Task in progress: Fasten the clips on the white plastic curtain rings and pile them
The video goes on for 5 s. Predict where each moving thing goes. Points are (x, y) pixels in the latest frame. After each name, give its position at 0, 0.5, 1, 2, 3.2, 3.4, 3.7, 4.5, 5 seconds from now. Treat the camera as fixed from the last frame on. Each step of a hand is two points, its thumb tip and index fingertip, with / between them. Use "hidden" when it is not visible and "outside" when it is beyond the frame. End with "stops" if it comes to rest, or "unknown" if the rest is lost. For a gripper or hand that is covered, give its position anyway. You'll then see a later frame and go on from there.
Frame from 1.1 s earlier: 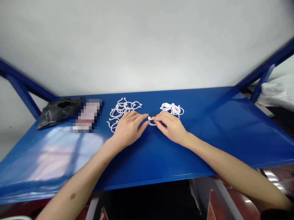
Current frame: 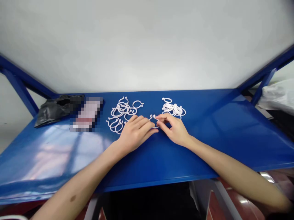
white plastic curtain ring: (154, 122) (153, 126) (152, 126) (166, 113) hidden hidden hidden hidden hidden
white plastic curtain ring: (137, 105) (137, 105) (137, 105) (148, 113) (152, 129) (159, 120) (178, 102) hidden hidden
left hand: (157, 129)/(153, 127) (150, 123)/(151, 125) (152, 125)/(149, 126) (147, 118)/(149, 119) (150, 125)/(154, 125) (146, 117)/(148, 109) (130, 112)/(133, 109) (154, 129)/(155, 127) (148, 121)/(150, 126)
right hand: (158, 122)/(156, 119) (156, 127)/(154, 127) (155, 126)/(152, 127) (166, 111)/(163, 109) (157, 130)/(152, 128) (161, 117)/(157, 115) (181, 99)/(177, 98) (159, 121)/(156, 116) (157, 127)/(153, 125)

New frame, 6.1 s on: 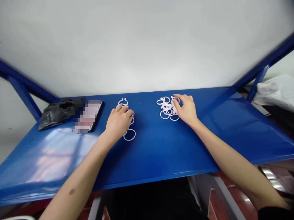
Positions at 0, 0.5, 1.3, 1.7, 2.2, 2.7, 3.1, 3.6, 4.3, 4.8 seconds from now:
white plastic curtain ring: (130, 120) (134, 119) (153, 125) (154, 122) (170, 105) hidden hidden hidden hidden hidden
white plastic curtain ring: hidden hidden hidden hidden hidden (147, 128) (151, 123) (151, 125) hidden hidden
white plastic curtain ring: hidden hidden hidden hidden hidden hidden hidden hidden (129, 111) (149, 123)
left hand: (132, 116)/(134, 115) (135, 113)/(136, 113) (148, 124)/(151, 126) (146, 122)/(150, 119) (135, 128)/(133, 128) (148, 124)/(148, 124) (149, 121)/(147, 127) (148, 122)/(147, 125) (132, 111)/(130, 113) (152, 128)/(153, 126)
right hand: (174, 99)/(173, 95) (169, 103)/(169, 98) (156, 126)/(153, 126) (155, 121)/(152, 121) (168, 103)/(167, 101) (151, 130)/(149, 120) (155, 123)/(152, 119) (155, 126)/(150, 124) (166, 107)/(166, 101) (155, 123)/(153, 125)

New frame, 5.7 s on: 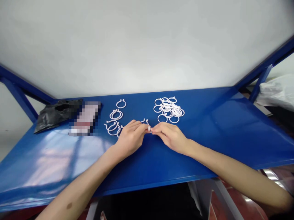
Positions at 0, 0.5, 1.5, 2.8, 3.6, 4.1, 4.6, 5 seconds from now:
white plastic curtain ring: (150, 130) (166, 111) hidden hidden hidden hidden hidden hidden
white plastic curtain ring: (143, 125) (144, 125) (152, 126) (162, 116) hidden hidden hidden hidden
white plastic curtain ring: (121, 105) (121, 105) (121, 105) (121, 105) (128, 107) (150, 122) (151, 126) (150, 130)
left hand: (146, 127)/(149, 130) (146, 124)/(145, 117) (148, 124)/(149, 125) (138, 117)/(137, 115) (131, 111)/(132, 110) (151, 132)/(154, 134) (148, 125)/(150, 127) (149, 128)/(150, 131)
right hand: (155, 132)/(151, 133) (163, 109)/(163, 109) (154, 125)/(152, 124) (163, 114)/(158, 113) (159, 120)/(155, 116) (154, 125)/(154, 120) (155, 126)/(153, 126) (154, 131)/(152, 134)

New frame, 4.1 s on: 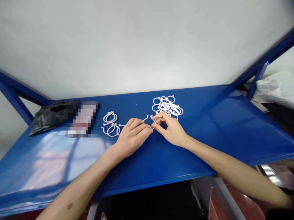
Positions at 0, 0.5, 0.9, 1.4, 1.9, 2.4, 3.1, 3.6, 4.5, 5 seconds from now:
white plastic curtain ring: (149, 122) (150, 125) (149, 129) (149, 129) (166, 107) hidden hidden hidden hidden hidden
white plastic curtain ring: (111, 117) (111, 117) (111, 117) (111, 117) (117, 117) (120, 117) (143, 130) (146, 126) (150, 126) (148, 130)
white plastic curtain ring: (108, 119) (108, 119) (108, 119) (108, 119) (113, 119) (116, 119) (146, 137) (146, 134) (130, 116) (130, 116)
left hand: (150, 131)/(153, 133) (147, 124)/(149, 126) (148, 127)/(148, 130) (149, 128)/(150, 129) (115, 112)/(113, 109) (121, 109)/(122, 109) (147, 123)/(143, 123) (149, 129)/(146, 116) (145, 122)/(145, 121) (146, 126)/(149, 131)
right hand: (153, 125)/(153, 120) (154, 125)/(152, 125) (153, 130)/(151, 133) (154, 130)/(149, 132) (163, 107)/(162, 106) (156, 119)/(153, 117) (151, 127)/(147, 121) (151, 125)/(149, 123) (154, 123)/(150, 122) (153, 129)/(150, 132)

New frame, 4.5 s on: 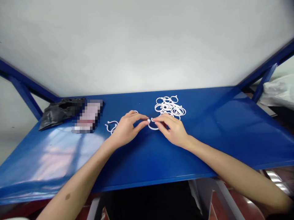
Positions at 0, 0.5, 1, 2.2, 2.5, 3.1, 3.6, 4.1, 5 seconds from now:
white plastic curtain ring: (154, 124) (152, 128) (161, 116) hidden hidden hidden hidden hidden hidden
white plastic curtain ring: (134, 114) (134, 114) hidden (151, 127) (152, 126) (157, 113) (152, 109) stops
white plastic curtain ring: hidden hidden hidden hidden hidden hidden (128, 123) (148, 127) (149, 125)
left hand: (147, 121)/(148, 120) (148, 125)/(152, 130) (146, 120)/(146, 114) (148, 123)/(153, 122) (148, 124)/(157, 122) (137, 121)/(141, 117) (129, 117)/(131, 119) (148, 124)/(148, 119) (147, 122)/(149, 122)
right hand: (157, 123)/(152, 121) (156, 128)/(153, 131) (161, 114)/(160, 115) (155, 129)/(152, 129) (156, 128)/(152, 127) (158, 114)/(157, 113) (159, 114)/(157, 110) (152, 127)/(149, 122) (154, 126)/(147, 123)

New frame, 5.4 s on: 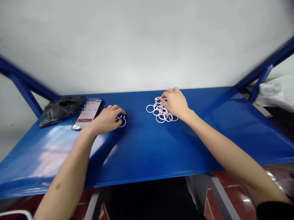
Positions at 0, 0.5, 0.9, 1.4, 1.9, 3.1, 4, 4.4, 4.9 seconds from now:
white plastic curtain ring: (120, 122) (133, 118) (147, 122) (148, 125) (149, 125) hidden hidden hidden hidden
white plastic curtain ring: (113, 121) (113, 121) (113, 121) (113, 121) (113, 121) (141, 118) (140, 123) (143, 124) (182, 101)
left hand: (122, 119)/(125, 116) (134, 114)/(133, 112) (147, 119)/(145, 118) (147, 122)/(146, 122) (148, 122)/(148, 122) (143, 115)/(143, 115) (144, 118)/(146, 117) (146, 120)/(145, 121) (136, 115)/(136, 111)
right hand: (162, 97)/(162, 100) (153, 110)/(152, 108) (150, 123)/(151, 120) (151, 124)/(150, 127) (151, 125)/(147, 126) (151, 120)/(150, 113) (148, 126)/(144, 124) (149, 126)/(141, 124) (181, 97)/(179, 98)

